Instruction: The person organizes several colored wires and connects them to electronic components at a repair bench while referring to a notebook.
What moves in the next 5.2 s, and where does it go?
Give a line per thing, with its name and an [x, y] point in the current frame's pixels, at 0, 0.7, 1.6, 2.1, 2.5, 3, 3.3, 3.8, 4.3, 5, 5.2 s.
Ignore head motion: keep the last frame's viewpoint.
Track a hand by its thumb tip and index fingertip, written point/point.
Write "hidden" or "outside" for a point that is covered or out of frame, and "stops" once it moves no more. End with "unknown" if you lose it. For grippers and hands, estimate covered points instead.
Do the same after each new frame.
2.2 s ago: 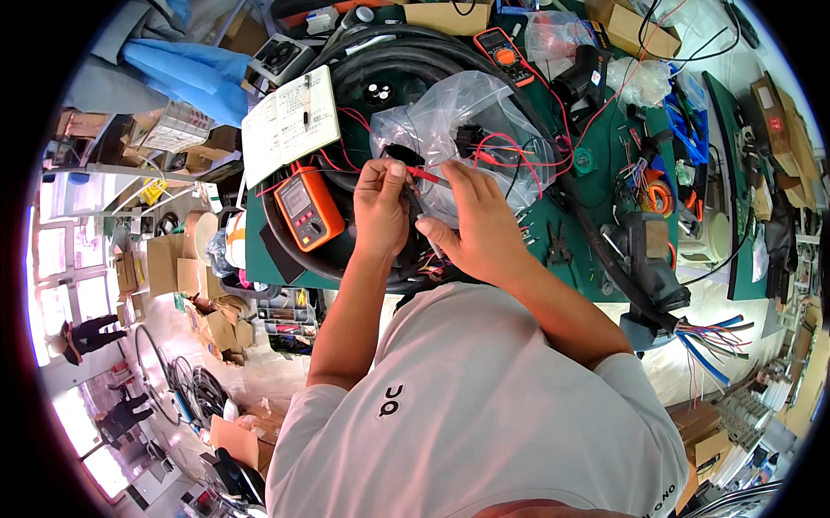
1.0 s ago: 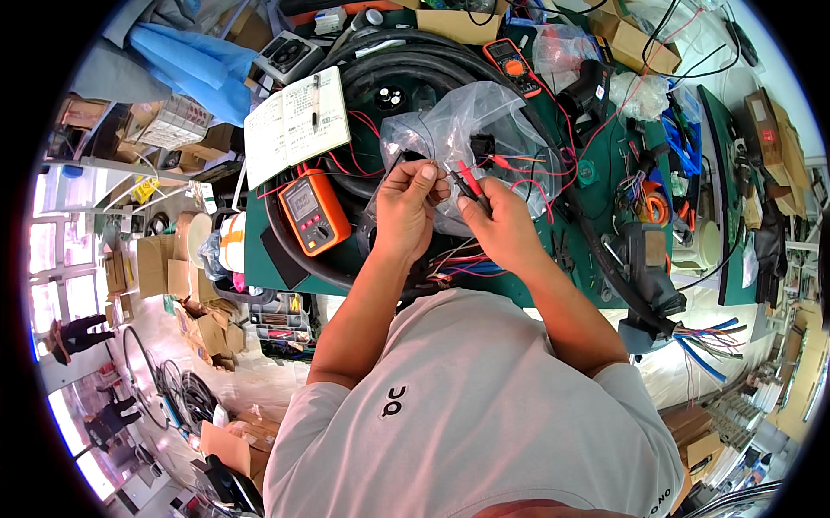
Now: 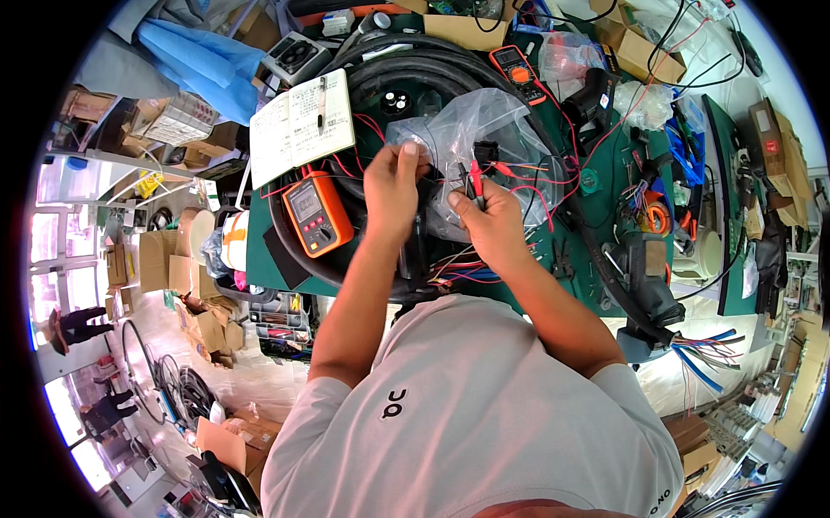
thin blue wires: [418, 149] [424, 107] [430, 175] [437, 172] [429, 174] [430, 170] [426, 165] [428, 163] [433, 170] stops
left hand: [416, 146]/[422, 152] [424, 124]/[437, 124] [426, 166]/[428, 167] [429, 162]/[438, 169] [420, 158]/[436, 169] [424, 160]/[424, 159] [419, 153]/[419, 155] [417, 150]/[415, 157] [428, 158]/[430, 165] [437, 158]/[434, 164] [437, 156]/[435, 162]

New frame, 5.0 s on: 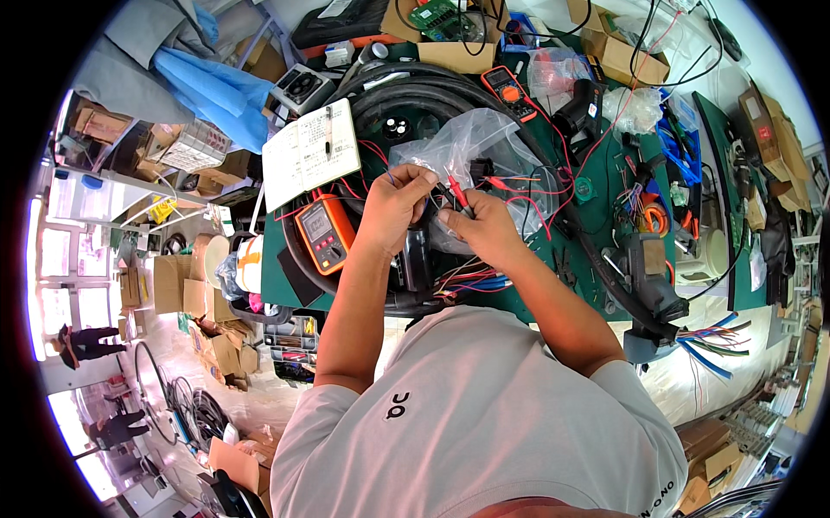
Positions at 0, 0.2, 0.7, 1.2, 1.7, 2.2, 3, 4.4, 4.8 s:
thin blue wires: [433, 188] [434, 189] [436, 184] [437, 181] [440, 179] [425, 175] [407, 174] [409, 178] [450, 190]
left hand: [433, 174]/[431, 180] [433, 172]/[432, 178] [434, 169]/[433, 174] [440, 167]/[438, 172] [440, 167]/[440, 174] [439, 163]/[440, 170] [424, 160]/[424, 167] [421, 165]/[418, 170] [458, 181]/[450, 183]
right hand: [442, 214]/[452, 220] [445, 212]/[454, 219] [450, 209]/[457, 218] [448, 203]/[460, 208] [451, 203]/[465, 208] [449, 201]/[460, 204] [459, 204]/[458, 185] [450, 200]/[452, 190] [484, 209]/[482, 206]

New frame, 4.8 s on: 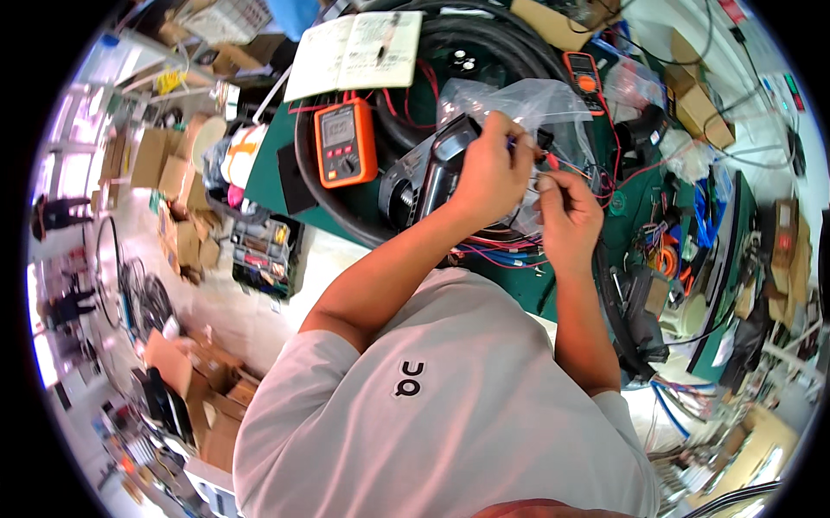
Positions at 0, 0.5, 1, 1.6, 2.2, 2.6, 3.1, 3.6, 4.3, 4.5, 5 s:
red multimeter test probe: hidden hidden hidden hidden hidden [488, 197] [490, 195] [492, 189] [480, 190] [480, 184] [475, 181]
black multimeter test probe: hidden hidden hidden hidden [504, 165] [499, 169] [501, 169] [502, 165] [483, 158] [484, 155] [479, 151]
thin blue wires: [514, 146] [523, 167] [519, 174] [484, 144] [462, 146] [451, 146] [452, 144] [449, 137] [428, 122] stops
left hand: [526, 141]/[516, 139] [537, 169]/[527, 160] [532, 173]/[525, 166] [503, 135]/[494, 139] [491, 132]/[484, 137] [479, 128]/[475, 138] [484, 127]/[480, 135] [480, 121]/[481, 129] [458, 105]/[457, 116] [456, 98]/[458, 111] [453, 96]/[455, 111]
right hand: [541, 181]/[541, 177] [550, 176]/[546, 174] [550, 181]/[548, 180] [518, 180]/[520, 175] [501, 196]/[496, 186] [496, 206]/[495, 185] [495, 202]/[510, 194] [497, 197]/[512, 192] [590, 210]/[596, 207] [606, 239]/[618, 227] [599, 240]/[605, 233]

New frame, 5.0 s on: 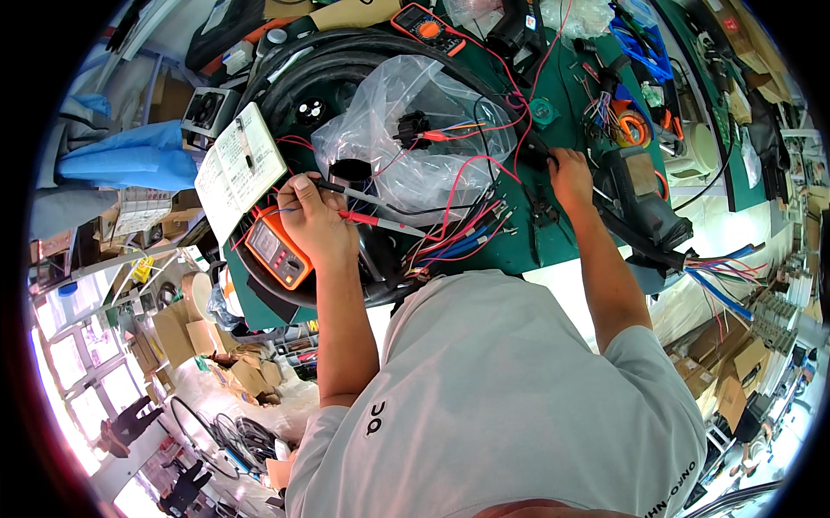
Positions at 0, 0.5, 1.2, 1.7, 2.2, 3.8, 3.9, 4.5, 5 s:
red multimeter test probe: [372, 220] [376, 218] [379, 216] [378, 215] [377, 215] [390, 209] [389, 209] [402, 183] [412, 166]
black multimeter test probe: [355, 194] [357, 191] [358, 189] [359, 189] [358, 188] [368, 183] [368, 184] [366, 179] [361, 188]
thin blue wires: [292, 210] [293, 207] [295, 206] [296, 205] [295, 204] [303, 197] [303, 199] [317, 198] [324, 199]
black alligator clip lead: [545, 153] [459, 121] [440, 124] [441, 122] [442, 121] hidden hidden hidden hidden
left hand: [297, 175]/[311, 181] [302, 172]/[313, 177] [304, 174]/[312, 177] [305, 173]/[311, 178] [306, 172]/[312, 176] [313, 162]/[321, 170] [315, 162]/[322, 170] [327, 162]/[333, 166] [310, 161]/[321, 165]
right hand: [553, 159]/[554, 149] [473, 131]/[472, 120] [455, 130]/[456, 122] [455, 131]/[457, 123] [457, 128]/[458, 118] [402, 224]/[398, 192] [397, 227]/[392, 198] [385, 199]/[385, 193] [393, 185]/[391, 184]

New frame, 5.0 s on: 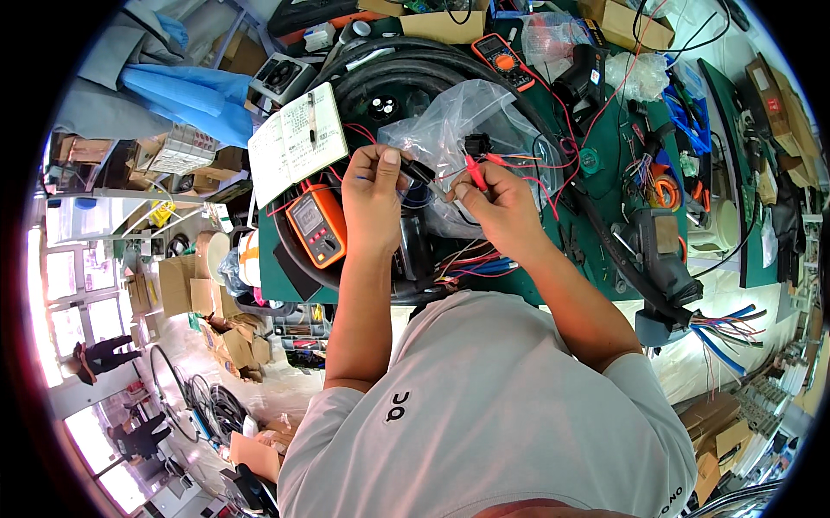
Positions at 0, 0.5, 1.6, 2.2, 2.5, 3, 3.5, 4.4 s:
red multimeter test probe: [479, 177] [448, 189] [447, 199] [448, 201] [448, 200] [442, 203] [440, 211] [424, 220]
thin blue wires: [393, 185] [392, 175] [389, 177] [394, 175] [395, 176] [393, 179] [383, 188] [352, 182]
left hand: [390, 147]/[398, 154] [403, 148]/[406, 156] [401, 153]/[404, 160] [409, 153]/[408, 159] [410, 153]/[409, 158] [404, 154]/[407, 160] [397, 153]/[402, 162] [363, 153]/[373, 161]
right hand: [459, 190]/[456, 189] [436, 198]/[442, 189] [450, 206]/[440, 185] [449, 202]/[447, 195] [443, 205]/[447, 196] [441, 206]/[440, 197] [443, 217]/[455, 199] [582, 199]/[587, 192]

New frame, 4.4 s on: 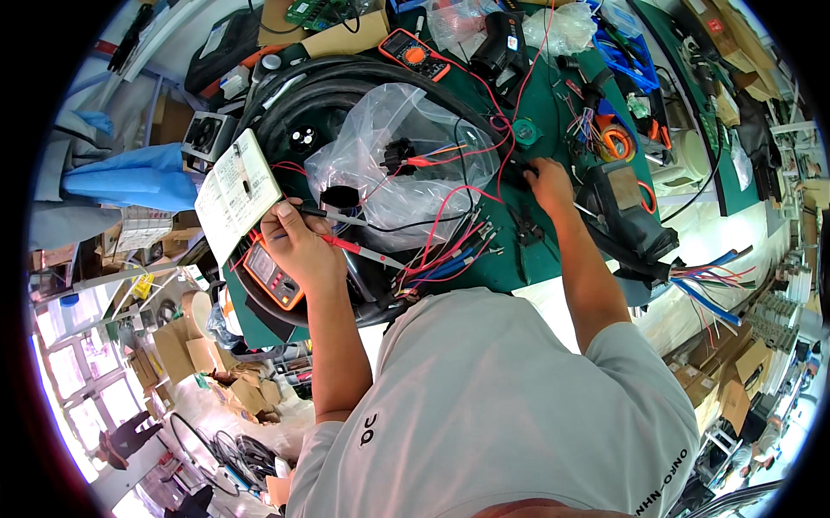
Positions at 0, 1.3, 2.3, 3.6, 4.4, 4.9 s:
black alligator clip lead: [523, 166] [426, 153] [432, 148] [431, 157] stops
right hand: [528, 172]/[531, 163] [434, 162]/[438, 153] [441, 158]/[444, 148] [445, 166]/[442, 153] stops

